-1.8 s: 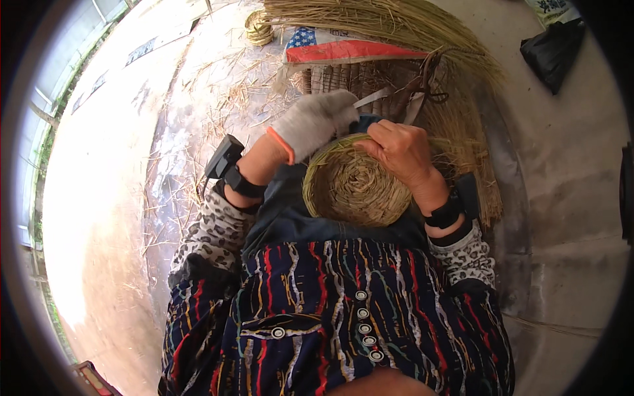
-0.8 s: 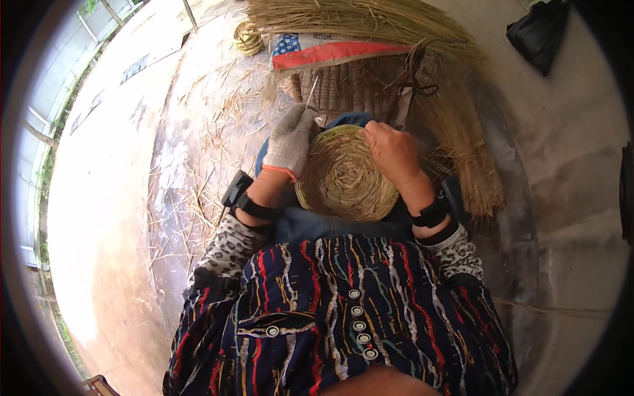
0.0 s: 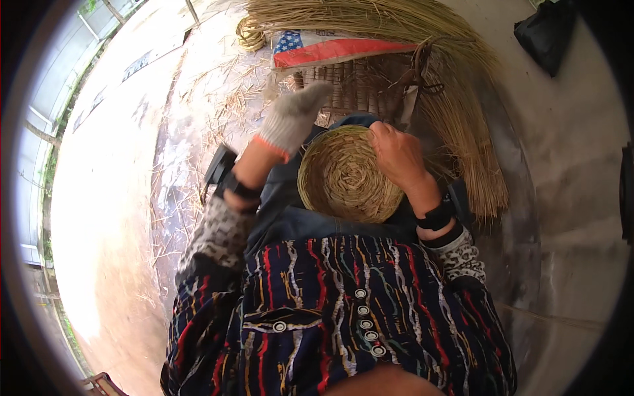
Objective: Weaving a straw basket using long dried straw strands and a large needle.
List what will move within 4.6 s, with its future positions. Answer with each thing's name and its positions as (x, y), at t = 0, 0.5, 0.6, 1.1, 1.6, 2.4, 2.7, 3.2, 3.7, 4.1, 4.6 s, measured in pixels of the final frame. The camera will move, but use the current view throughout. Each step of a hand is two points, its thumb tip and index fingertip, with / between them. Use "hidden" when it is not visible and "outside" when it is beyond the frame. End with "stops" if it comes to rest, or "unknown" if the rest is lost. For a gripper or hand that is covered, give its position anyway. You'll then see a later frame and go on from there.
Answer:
large flat metal needle: hidden hidden hidden hidden hidden (370, 105) (371, 106) (348, 98) (327, 91) (369, 100) (354, 90)
left hand: (325, 103)/(329, 88) (322, 156)/(326, 145) (323, 156)/(328, 144) (351, 160)/(357, 136) (392, 146)/(393, 105) (349, 152)/(347, 142) (332, 149)/(336, 133) (355, 131)/(365, 112) (327, 68)/(335, 77) (342, 118)/(351, 104) (260, 95)/(268, 101)
right hand: (371, 134)/(380, 137) (369, 132)/(378, 134) (369, 132)/(377, 134) (371, 133)/(378, 135) (366, 141)/(366, 132) (362, 131)/(375, 133) (354, 136)/(376, 135) (349, 142)/(368, 141) (349, 143)/(371, 142) (351, 143)/(365, 140) (371, 135)/(382, 130)

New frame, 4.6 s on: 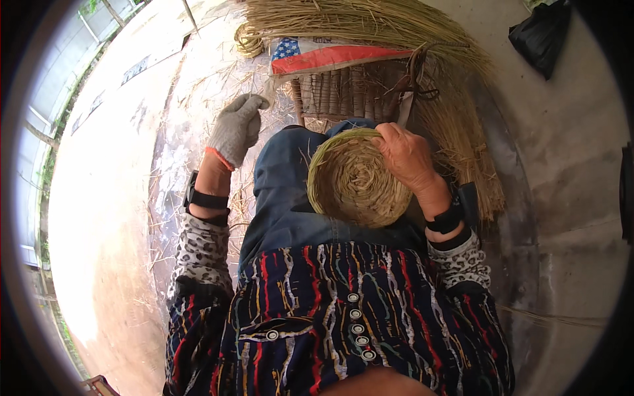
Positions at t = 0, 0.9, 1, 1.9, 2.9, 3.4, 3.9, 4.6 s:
coiled straw basket: (360, 178) (356, 179) (355, 179) (356, 190) (359, 179) (350, 183) (348, 179) (347, 185)
large flat metal needle: (354, 96) (324, 77) (338, 82) (372, 165) hidden hidden hidden hidden
left hand: (259, 101)/(267, 107) (325, 96)/(327, 111) (330, 103)/(334, 115) (358, 181)/(358, 171) (331, 162)/(324, 160) (365, 130)/(361, 99) (309, 148)/(306, 135) (257, 151)/(263, 144)
right hand: (371, 141)/(382, 136) (367, 143)/(376, 135) (367, 145)/(375, 136) (350, 142)/(354, 133) (371, 137)/(379, 134) (361, 143)/(360, 136) (368, 144)/(369, 129) (379, 95)/(392, 101)

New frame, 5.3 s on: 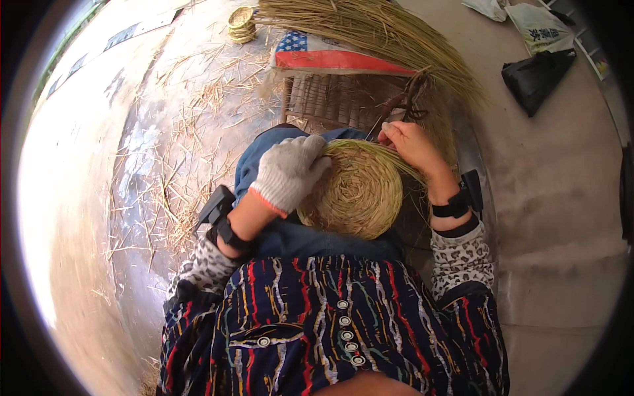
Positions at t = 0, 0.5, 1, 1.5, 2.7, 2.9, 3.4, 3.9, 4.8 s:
coiled straw basket: (350, 188) (368, 198) (365, 198) (367, 197) (374, 198) (359, 192) (357, 194) (357, 188) (369, 181)
large flat metal needle: hidden (342, 144) (342, 144) (342, 144) hidden hidden hidden hidden (358, 134)
thin binding straw strand: (376, 129) (392, 153) (390, 149) (383, 152) (392, 134) (398, 135) (378, 127) (370, 120) (366, 121)
left hand: (326, 160)/(316, 148) (330, 183)/(335, 160) (329, 180)/(333, 156) (324, 180)/(330, 156) (327, 176)/(333, 152) (316, 169)/(319, 147) (344, 122)/(345, 105) (368, 110)/(363, 107) (355, 132)/(351, 127)
right hand: (381, 125)/(381, 140) (386, 146)/(376, 165) (382, 139)/(375, 146) (396, 163)/(389, 175) (412, 124)/(414, 127) (416, 107)/(416, 112) (371, 98)/(375, 100) (378, 144)/(393, 140) (380, 131)/(382, 119)

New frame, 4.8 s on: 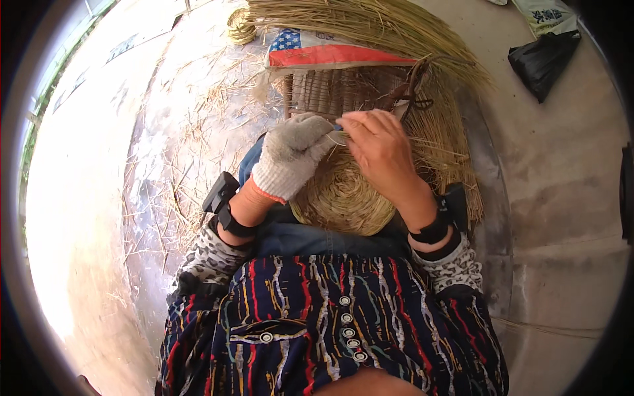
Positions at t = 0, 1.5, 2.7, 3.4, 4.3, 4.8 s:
coiled straw basket: (343, 186) (340, 183) (340, 183) (340, 184) (330, 190) (333, 189)
large flat metal needle: (336, 140) hidden hidden (337, 161) (254, 115) (219, 97)
thin binding straw strand: (341, 127) hidden hidden hidden hidden (287, 136)
left hand: (331, 138)/(329, 133) (278, 120)/(283, 129) unknown
right hand: (356, 135)/(355, 124) (364, 140)/(365, 142) (363, 170)/(364, 170) (348, 165)/(349, 160) (339, 153)/(345, 140) (339, 156)/(339, 131)

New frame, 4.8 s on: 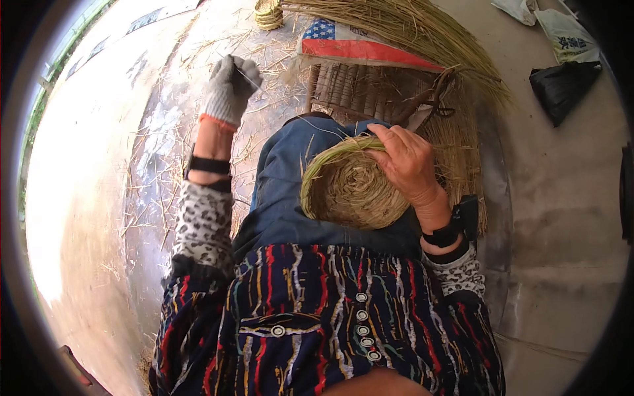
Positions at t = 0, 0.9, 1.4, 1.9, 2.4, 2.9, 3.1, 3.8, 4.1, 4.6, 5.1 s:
large flat metal needle: (247, 77) (339, 89) (334, 93) hidden hidden hidden hidden hidden hidden hidden (369, 131)
thin binding straw strand: (312, 125) hidden hidden hidden hidden hidden hidden hidden hidden (339, 151) (335, 142)
left hand: (225, 57)/(237, 60) (343, 108)/(341, 115) (334, 110)/(338, 117) (359, 179)/(361, 171) (322, 155)/(319, 147) (339, 154)/(340, 150) (342, 153)/(338, 149) (326, 148)/(327, 132) (355, 144)/(359, 130) (324, 149)/(329, 142) (312, 129)/(327, 122)
right hand: (366, 151)/(371, 126) (364, 148)/(374, 139) (359, 155)/(372, 148) (359, 145)/(373, 141) (363, 142)/(376, 140) (366, 143)/(376, 144) (364, 144)/(374, 143) (372, 140)/(378, 149) (361, 167)/(373, 147) (363, 175)/(375, 139) (363, 182)/(378, 143)

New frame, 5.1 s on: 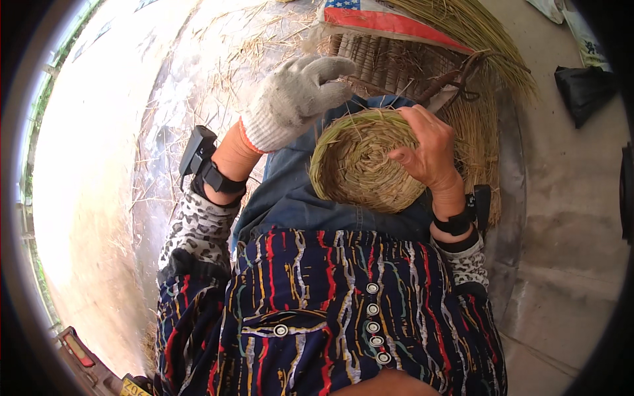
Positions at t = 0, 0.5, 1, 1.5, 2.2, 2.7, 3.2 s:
thin binding straw strand: (355, 111) (359, 113) (366, 118) (373, 130) (377, 88) stops
left hand: (330, 97)/(347, 89) (334, 95)/(351, 87) (345, 104)/(360, 95) (356, 128)/(359, 125) (348, 132)/(356, 121) (360, 135)/(361, 131) (362, 139)/(365, 135)
right hand: (383, 155)/(400, 116) (393, 154)/(403, 115) (390, 143)/(403, 113) (386, 126)/(399, 112) (399, 118)/(401, 112) stops

